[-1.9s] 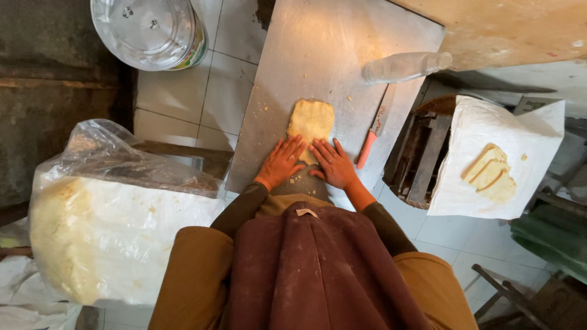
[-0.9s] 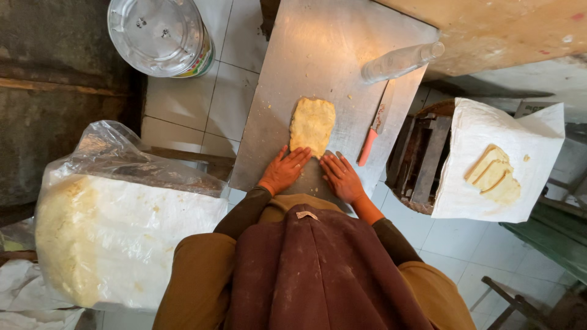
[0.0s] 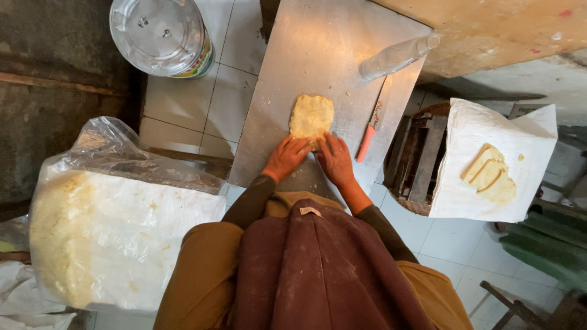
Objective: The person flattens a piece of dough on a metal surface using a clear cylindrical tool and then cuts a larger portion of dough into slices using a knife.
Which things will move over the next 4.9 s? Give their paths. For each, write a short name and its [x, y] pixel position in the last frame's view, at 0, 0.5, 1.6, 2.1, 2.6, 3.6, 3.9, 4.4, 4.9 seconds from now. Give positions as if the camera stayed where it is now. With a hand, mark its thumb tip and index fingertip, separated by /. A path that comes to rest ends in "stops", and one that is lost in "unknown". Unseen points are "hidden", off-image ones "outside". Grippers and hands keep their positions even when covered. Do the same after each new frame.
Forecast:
clear glass bottle: [396, 57] [396, 57] [396, 57] [396, 57] [396, 57] [396, 57] [396, 57] [402, 39] [298, 136]
left hand: [304, 156]/[310, 147] [293, 149]/[293, 132] [304, 129]/[305, 109] [308, 116]/[310, 97] [305, 110]/[309, 98] [306, 115]/[306, 94] [302, 119]/[304, 102] [279, 102]/[280, 94] [292, 147]/[297, 129]
right hand: [320, 156]/[320, 140] [316, 148]/[312, 131] [317, 130]/[312, 109] [324, 115]/[319, 97] [337, 109]/[329, 94] [328, 106]/[320, 90] [334, 106]/[330, 96] [366, 56]/[392, 46] [312, 151]/[319, 130]

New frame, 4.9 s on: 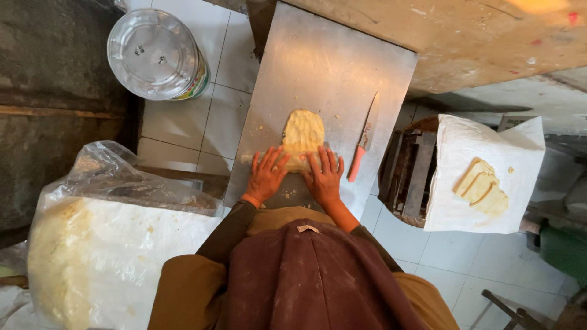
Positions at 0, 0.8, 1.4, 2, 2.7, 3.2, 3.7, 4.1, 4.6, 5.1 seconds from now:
clear glass bottle: [289, 162] [295, 106] [290, 133] [297, 101] [288, 157] [287, 171] [286, 150] [285, 156] [288, 139] [290, 130]
left hand: [285, 171]/[288, 154] [286, 86]/[278, 97] [286, 138]/[280, 123] [287, 77]/[279, 85] [288, 167]/[282, 143] [290, 177]/[281, 158] [280, 143]/[275, 146] [276, 152]/[272, 147] [278, 131]/[273, 135] [276, 103]/[271, 109]
right hand: [304, 174]/[310, 156] [314, 84]/[321, 90] [309, 137]/[317, 125] [319, 79]/[327, 78] [308, 143]/[315, 133] [311, 165]/[316, 166] [310, 138]/[316, 144] [313, 151]/[317, 147] [311, 132]/[317, 136] [314, 107]/[320, 110]

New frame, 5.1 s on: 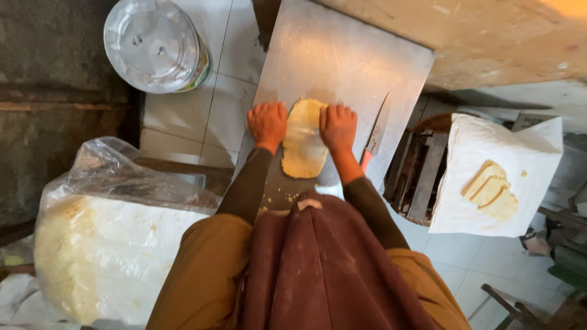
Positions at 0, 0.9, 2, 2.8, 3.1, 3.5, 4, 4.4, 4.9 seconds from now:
flat piece of yellow dough: [305, 138] [308, 130] [306, 130] [307, 151] [310, 138] [312, 140] [311, 144] [311, 146] [307, 139]
clear glass bottle: [297, 134] [307, 105] [305, 103] [298, 131] [303, 126] [294, 158] [293, 175] [289, 192] [290, 164]
left hand: [283, 103]/[277, 108] [292, 67]/[287, 77] [292, 71]/[288, 75] [300, 128]/[289, 117] [302, 124]/[292, 113] [291, 163]/[285, 146] [287, 167]/[279, 160] [286, 195]/[283, 180] [280, 154]/[276, 153]
right hand: [323, 108]/[329, 111] [332, 73]/[340, 77] [330, 76]/[341, 72] [305, 135]/[322, 107] [323, 95]/[346, 80] [317, 154]/[329, 134] [317, 165]/[324, 148] [311, 198]/[320, 183] [314, 151]/[321, 146]

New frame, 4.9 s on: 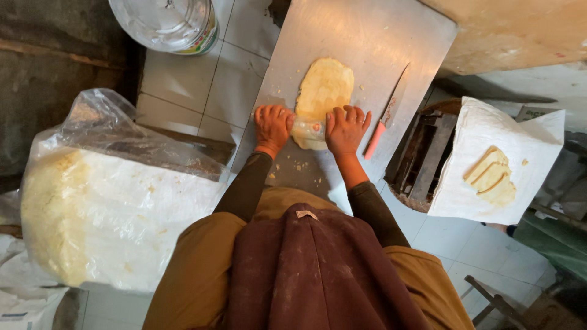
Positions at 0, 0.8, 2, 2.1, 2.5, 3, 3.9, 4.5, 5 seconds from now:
flat piece of yellow dough: [323, 102] [325, 97] [325, 93] [326, 90] [325, 92] [325, 97] [331, 115] [355, 78] [331, 92]
clear glass bottle: [303, 126] [306, 120] [319, 91] [326, 71] [330, 58] [403, 52] [407, 68] stops
left hand: [293, 116]/[288, 114] [302, 114]/[298, 108] [314, 84]/[313, 77] [322, 51]/[317, 54] [316, 32]/[316, 25] [320, 65]/[307, 47] [335, 113]/[334, 104] [340, 107]/[348, 95] [302, 141]/[305, 125]
right hand: [329, 115]/[336, 111] [328, 136]/[341, 118] [335, 90]/[349, 80] [348, 59]/[360, 50] [324, 77]/[340, 50] [374, 65]/[406, 57] [349, 116]/[385, 96] [371, 107]/[378, 96] [377, 97]/[413, 84]

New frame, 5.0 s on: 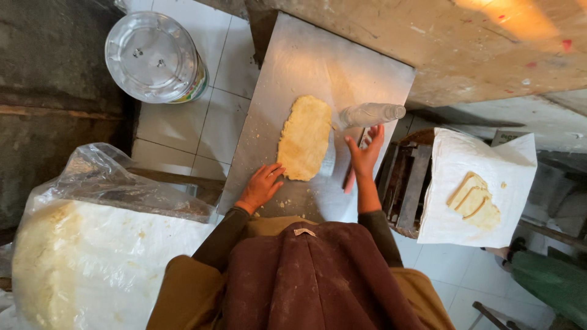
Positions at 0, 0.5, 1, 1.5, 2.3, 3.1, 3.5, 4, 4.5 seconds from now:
flat piece of yellow dough: [305, 138] [303, 138] [305, 136] [304, 132] [308, 131] [309, 133] [308, 125] [306, 134] [306, 139]
clear glass bottle: [370, 115] [293, 152] [291, 149] [300, 119] [310, 100] [315, 91] [299, 124] [301, 131] [296, 154]
left hand: [281, 184]/[283, 169] [281, 178]/[277, 166] [288, 148]/[285, 136] [295, 94]/[289, 97] [303, 72]/[297, 76] [307, 56]/[302, 62] [292, 135]/[289, 115] [298, 129]/[291, 110] [289, 132]/[281, 117]
right hand: [348, 140]/[378, 127] [311, 168]/[320, 147] [307, 154]/[318, 141] [325, 95]/[330, 93] [336, 70]/[342, 72] [338, 60]/[347, 66] [309, 144]/[328, 126] [320, 127]/[335, 109] [314, 131]/[327, 113]

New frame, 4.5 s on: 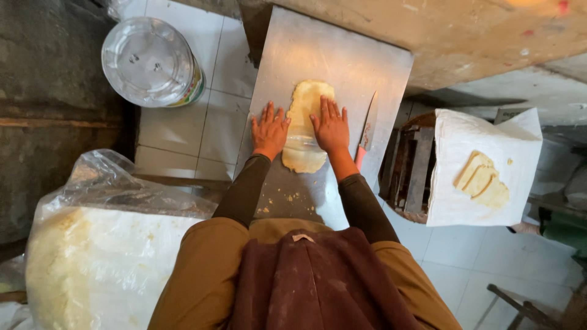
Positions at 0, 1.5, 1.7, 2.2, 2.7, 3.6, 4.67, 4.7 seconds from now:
flat piece of yellow dough: [306, 126] [305, 121] [304, 123] [307, 119] [306, 117] [305, 113] [302, 116] [301, 116]
clear glass bottle: [297, 142] [290, 162] [289, 167] [299, 140] [296, 123] [296, 97] [277, 97] [278, 94]
left hand: [288, 121]/[279, 106] [288, 172]/[280, 150] [290, 174]/[281, 155] [285, 131]/[280, 128] [282, 116]/[277, 109] [278, 82]/[275, 86] [278, 102]/[272, 92] [278, 96]/[274, 88]
right hand: [313, 117]/[325, 98] [304, 176]/[309, 152] [298, 176]/[308, 156] [323, 125]/[331, 114] [318, 115]/[327, 115] [322, 90]/[330, 89] [290, 108]/[299, 98] [292, 103]/[300, 97]

